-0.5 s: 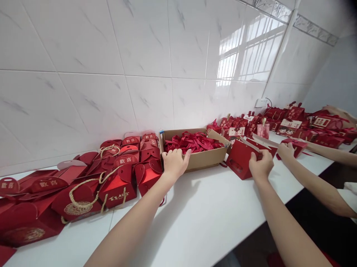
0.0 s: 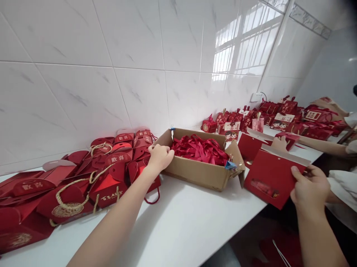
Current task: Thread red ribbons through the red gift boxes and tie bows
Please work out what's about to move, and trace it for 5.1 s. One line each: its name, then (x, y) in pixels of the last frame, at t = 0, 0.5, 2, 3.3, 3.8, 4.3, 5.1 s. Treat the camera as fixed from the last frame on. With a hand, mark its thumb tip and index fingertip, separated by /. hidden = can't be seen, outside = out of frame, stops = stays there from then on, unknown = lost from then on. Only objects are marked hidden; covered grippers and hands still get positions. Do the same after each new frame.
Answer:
red gift box with window: (271, 177) (249, 154) (218, 170) stops
cardboard box of red ribbons: (198, 157) (204, 173) (183, 207) (181, 213) (172, 216) (174, 216) (174, 219)
white printed wedding card: hidden hidden (191, 182) (199, 116) (190, 157) (157, 104) (48, 256)
left hand: (170, 151)/(167, 159) (212, 226)/(193, 198) (132, 256)/(150, 214) (132, 257)/(151, 214) (132, 261)/(149, 216) stops
right hand: (291, 165)/(300, 165) (257, 156)/(264, 155) (191, 193)/(184, 180) (203, 77)/(212, 83) (170, 97)/(181, 126) (164, 93)/(165, 101) (164, 206)/(165, 210)

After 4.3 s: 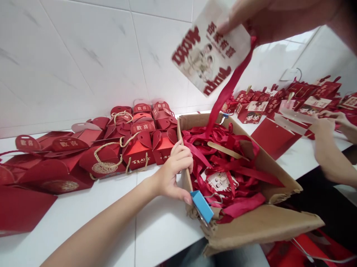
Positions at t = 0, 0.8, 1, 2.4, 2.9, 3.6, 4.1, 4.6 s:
cardboard box of red ribbons: (231, 177) (233, 179) (233, 177) (235, 177) (235, 178) (238, 183) (234, 175) (233, 171)
white printed wedding card: (211, 49) (101, 198) (101, 198) (101, 198) (101, 198) hidden hidden hidden
white printed wedding card: (219, 182) (219, 182) (217, 182) (227, 134) (223, 114) (90, 201) stops
right hand: (224, 32)/(223, 46) (212, 168)/(210, 172) (220, 179)/(215, 178) (238, 128)/(229, 131) (243, 106)/(243, 101) (168, 156)/(176, 154) (217, 188)/(215, 175) (219, 153)/(205, 152)

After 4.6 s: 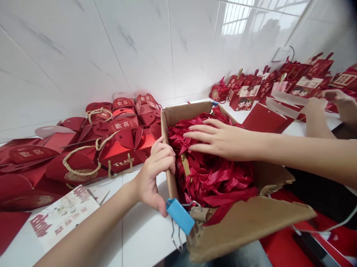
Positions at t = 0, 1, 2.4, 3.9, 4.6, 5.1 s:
cardboard box of red ribbons: (219, 171) (219, 167) (220, 167) (204, 183) (215, 168) (216, 166)
dark red handle strap: hidden hidden (188, 179) (114, 181) stops
left hand: (167, 224)/(171, 178) (165, 228)/(172, 177) (168, 222)/(172, 178) (179, 230)/(172, 180) (163, 227)/(172, 177) (166, 224)/(172, 176)
right hand: (207, 148)/(192, 148) (188, 177)/(183, 173) (194, 174)/(193, 175) (128, 145)/(133, 150) (201, 177)/(192, 175) (204, 196)/(198, 187)

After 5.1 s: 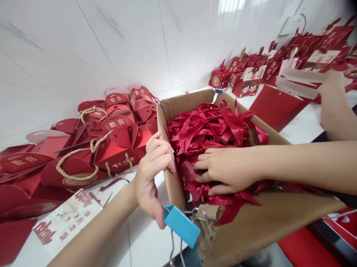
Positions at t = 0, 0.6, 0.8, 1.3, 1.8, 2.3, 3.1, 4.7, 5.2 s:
cardboard box of red ribbons: (223, 163) (223, 163) (223, 163) (223, 163) (221, 163) (223, 165) (226, 173) hidden (204, 174)
dark red handle strap: hidden hidden hidden hidden hidden hidden hidden (84, 202) (101, 197)
left hand: (165, 247)/(172, 178) (165, 245)/(172, 178) (166, 237)/(171, 177) (165, 243)/(172, 178) (162, 223)/(173, 177) (162, 248)/(172, 178) (169, 241)/(172, 180) unknown
right hand: (210, 194)/(203, 184) (208, 183)/(198, 175) (215, 186)/(204, 183) (213, 185)/(221, 184) (206, 180)/(199, 174) (202, 161)/(181, 160) (185, 150)/(178, 154) (83, 202)/(82, 203) unknown

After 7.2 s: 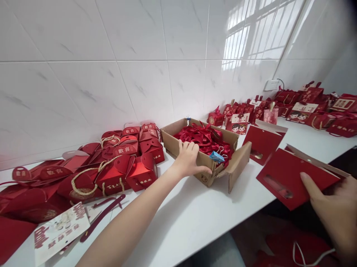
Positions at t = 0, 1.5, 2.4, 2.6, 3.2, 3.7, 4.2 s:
red gift box with window: (293, 179) (231, 153) (181, 166) (180, 177) (172, 190) (176, 189) (177, 195)
red gift box with window: (262, 142) hidden (191, 143) stops
cardboard box of red ribbons: (204, 150) (186, 129) stops
white printed wedding card: (61, 231) (61, 231) (61, 231) (63, 235) (65, 236) (35, 242) (167, 167)
left hand: (214, 174)/(199, 154) (225, 171)/(208, 147) (112, 266)/(119, 257) (53, 266)/(54, 251) (60, 262)/(50, 219) outside/(1, 231) (162, 188)/(156, 169)

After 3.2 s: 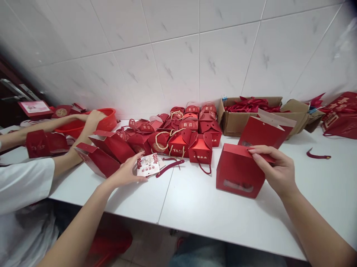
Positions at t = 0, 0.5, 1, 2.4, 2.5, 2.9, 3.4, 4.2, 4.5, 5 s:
red gift box with window: (241, 171) (248, 172) (252, 178) (252, 174) (251, 174) (254, 176) (257, 176) (254, 174) (255, 173) (250, 175)
white printed wedding card: (148, 165) (143, 160) (240, 147) (244, 168) (242, 167) (245, 167) (248, 167) (247, 165) stops
left hand: (147, 177)/(143, 151) (143, 179)/(133, 146) (233, 165)/(227, 145) (222, 156)/(226, 149) (222, 157)/(226, 150) (222, 158)/(239, 148) (230, 156)/(237, 150) (241, 150)/(240, 151) (241, 151)/(238, 152) (248, 157)/(236, 153)
right hand: (255, 155)/(252, 153) (253, 154)/(255, 140) (256, 156)/(254, 153) (263, 151)/(256, 156) (253, 152)/(251, 153) (255, 154)/(253, 153) (258, 154)/(257, 153) (254, 154)/(255, 154) stops

